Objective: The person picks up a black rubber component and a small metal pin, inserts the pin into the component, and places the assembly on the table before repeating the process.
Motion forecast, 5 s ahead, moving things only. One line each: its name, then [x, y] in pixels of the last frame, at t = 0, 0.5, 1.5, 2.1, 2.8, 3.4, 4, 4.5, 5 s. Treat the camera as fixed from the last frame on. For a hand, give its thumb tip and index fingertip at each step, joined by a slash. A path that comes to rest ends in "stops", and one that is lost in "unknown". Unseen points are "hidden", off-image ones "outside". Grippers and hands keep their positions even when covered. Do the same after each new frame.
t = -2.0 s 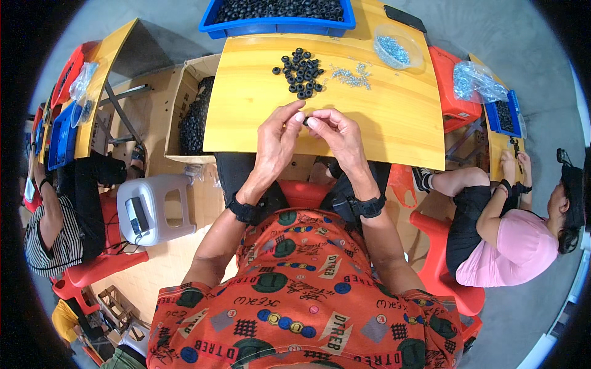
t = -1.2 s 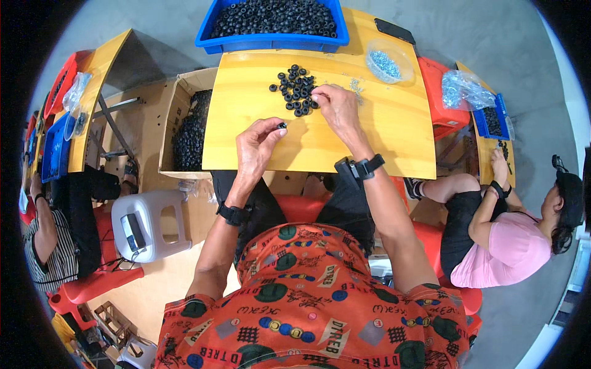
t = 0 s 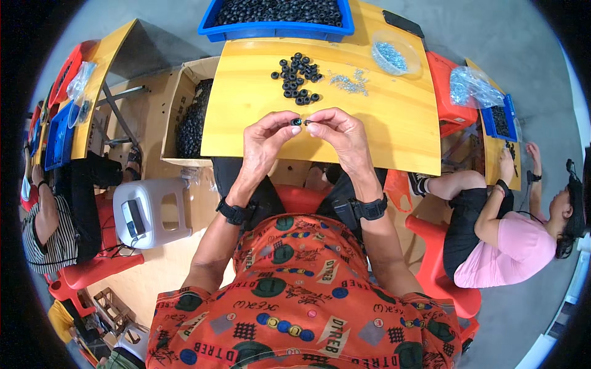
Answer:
black rubber ring: [296, 122] [299, 125] [297, 129] [296, 131] [297, 132] [295, 132] [293, 132] [294, 134] [292, 137]
small black insert: [307, 123] [310, 121] [304, 128] [302, 132] [304, 135] [303, 134] [303, 132] [299, 135] [296, 137]
left hand: [295, 132]/[295, 119] [298, 136]/[299, 124] [299, 139]/[299, 127] [295, 140]/[298, 126] [294, 143]/[299, 127] [296, 143]/[297, 127] [293, 142]/[295, 130] stops
right hand: [310, 128]/[309, 121] [310, 127]/[309, 120] [309, 132]/[306, 126] [307, 136]/[302, 129] [307, 138]/[303, 133] [308, 135]/[303, 132] [308, 134]/[304, 130] [303, 137]/[299, 134] [300, 139]/[300, 133]

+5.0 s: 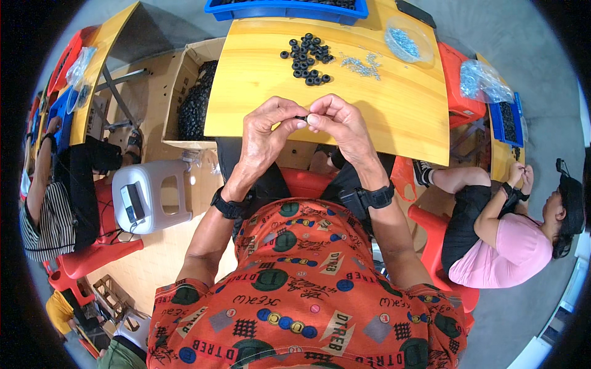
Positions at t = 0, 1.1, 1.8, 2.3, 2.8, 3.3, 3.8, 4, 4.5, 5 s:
black rubber ring: [301, 118] [297, 125] [295, 134] [309, 139] [310, 152] [296, 128] hidden hidden hidden hidden
left hand: [299, 126]/[305, 114] [295, 135]/[302, 119] [296, 143]/[304, 130] [308, 148]/[317, 133] [303, 158]/[321, 139] [296, 138]/[301, 120] [190, 95]/[190, 91] [183, 93]/[179, 91] [284, 85]/[285, 73] [293, 93]/[293, 81]
right hand: [310, 120]/[309, 114] [304, 127]/[301, 111] [299, 138]/[305, 129] [316, 140]/[320, 135] [315, 154]/[319, 134] [321, 127]/[305, 115] [319, 124]/[315, 122] [322, 123]/[317, 121] [335, 68]/[336, 63] [330, 70]/[332, 70]

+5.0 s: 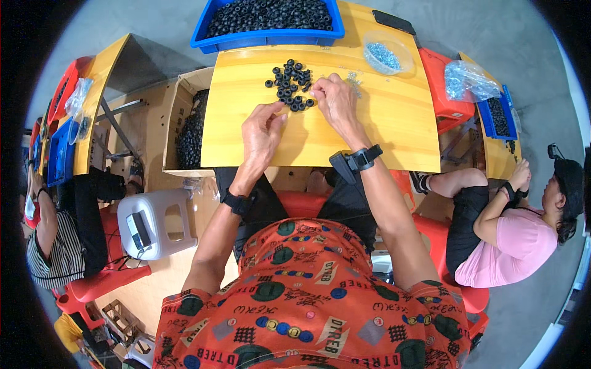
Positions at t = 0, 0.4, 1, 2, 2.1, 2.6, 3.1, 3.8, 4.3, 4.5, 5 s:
black rubber ring: [301, 106] [303, 107] hidden hidden hidden [277, 119] [279, 121] stops
small black insert: hidden hidden hidden hidden hidden hidden hidden hidden [327, 109] [327, 109] [315, 122]
left hand: [280, 120]/[280, 108] [301, 115]/[301, 103] [290, 116]/[290, 103] [298, 148]/[301, 135] [299, 153]/[302, 141] [278, 128]/[277, 117] [280, 130]/[277, 120] stops
right hand: [314, 93]/[317, 93] [323, 110]/[325, 108] [319, 120]/[318, 115] [300, 139]/[306, 137] [301, 144]/[307, 143] [322, 102]/[320, 100] [310, 79]/[305, 70] [313, 98]/[294, 84] [343, 103]/[337, 87] [339, 115]/[337, 109] [331, 120]/[330, 113]

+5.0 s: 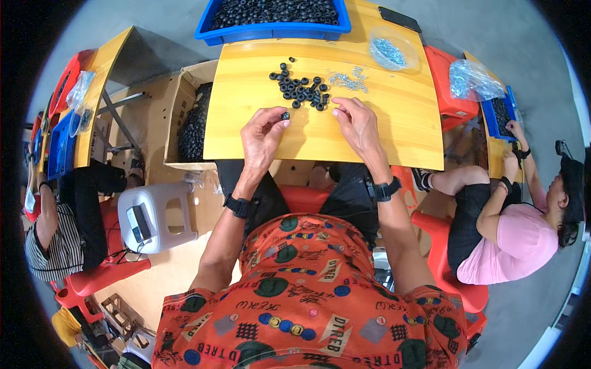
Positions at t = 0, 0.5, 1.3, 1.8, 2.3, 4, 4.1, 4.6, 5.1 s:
black rubber ring: [285, 115] [296, 131] [297, 133] [300, 137] [301, 142] [310, 168] [310, 171] [310, 173] [312, 179]
small black insert: [319, 115] [304, 132] [302, 133] [305, 137] [305, 142] hidden hidden hidden hidden
left hand: [285, 125]/[283, 115] [294, 143]/[293, 127] [296, 144]/[296, 129] [297, 145]/[300, 133] [295, 149]/[302, 137] [313, 176]/[319, 158] [314, 181]/[321, 163] [308, 179]/[319, 167] [316, 187]/[324, 174]
right hand: [336, 114]/[334, 106] [310, 136]/[307, 131] [306, 135]/[305, 133] [311, 136]/[309, 137] [310, 142]/[308, 141] [316, 172]/[305, 138] [315, 174]/[304, 142] [318, 173]/[307, 150] [325, 181]/[311, 146]

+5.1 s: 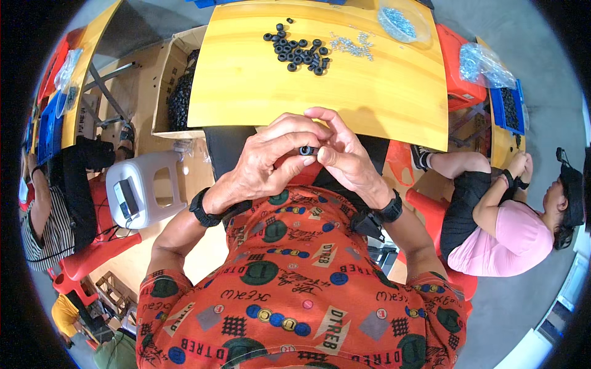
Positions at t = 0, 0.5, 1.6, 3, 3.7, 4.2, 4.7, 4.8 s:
black rubber ring: [306, 150] [298, 162] hidden [227, 74] stops
black rubber ring: [319, 71] [319, 71] [319, 71] [308, 85] [292, 87] [282, 86] stops
left hand: [310, 159]/[320, 145] [298, 169]/[308, 156] [226, 83]/[225, 68] [303, 90]/[303, 81] [293, 96]/[293, 87] [283, 94]/[280, 82] stops
right hand: [320, 153]/[306, 113] [305, 169]/[290, 126] [332, 103]/[330, 97] [311, 94]/[312, 78] [335, 86]/[334, 82] [370, 64]/[372, 63] [365, 72]/[370, 65] [364, 72]/[369, 65]

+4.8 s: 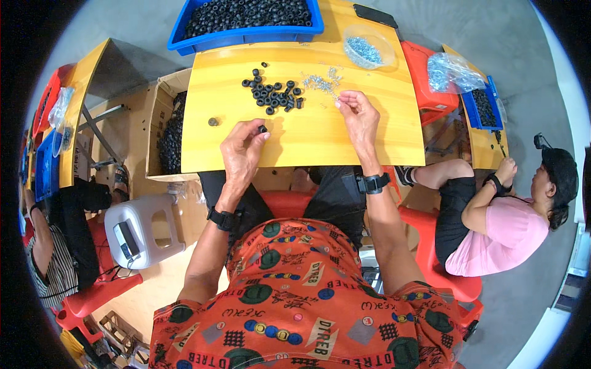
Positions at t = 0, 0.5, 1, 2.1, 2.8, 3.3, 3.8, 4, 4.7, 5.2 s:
black rubber ring: [262, 129] [304, 143] [303, 133] [288, 132] [289, 145] [267, 129] [262, 126] [261, 125] [281, 130] [278, 135]
small metal pin: [336, 100] hidden hidden [293, 134] hidden hidden hidden hidden hidden hidden
small black insert: [298, 105] [298, 105] [298, 105] [298, 105] [298, 105] [298, 105] [299, 112] [299, 115] [300, 125] [286, 137]
left hand: [265, 138]/[261, 126] [298, 147]/[300, 136] [304, 141]/[306, 129] [286, 142]/[286, 129] [285, 154]/[290, 141] [266, 139]/[265, 127] [261, 135]/[259, 125] [261, 136]/[258, 125] [280, 140]/[278, 125] [277, 146]/[277, 132]
right hand: [337, 104]/[341, 97] [336, 105]/[337, 100] [340, 108]/[341, 102] [297, 140]/[297, 134] [296, 147]/[296, 144] [305, 118]/[308, 117] [299, 102]/[303, 100] [303, 95]/[303, 91] [302, 131]/[296, 120] [291, 145]/[289, 138]

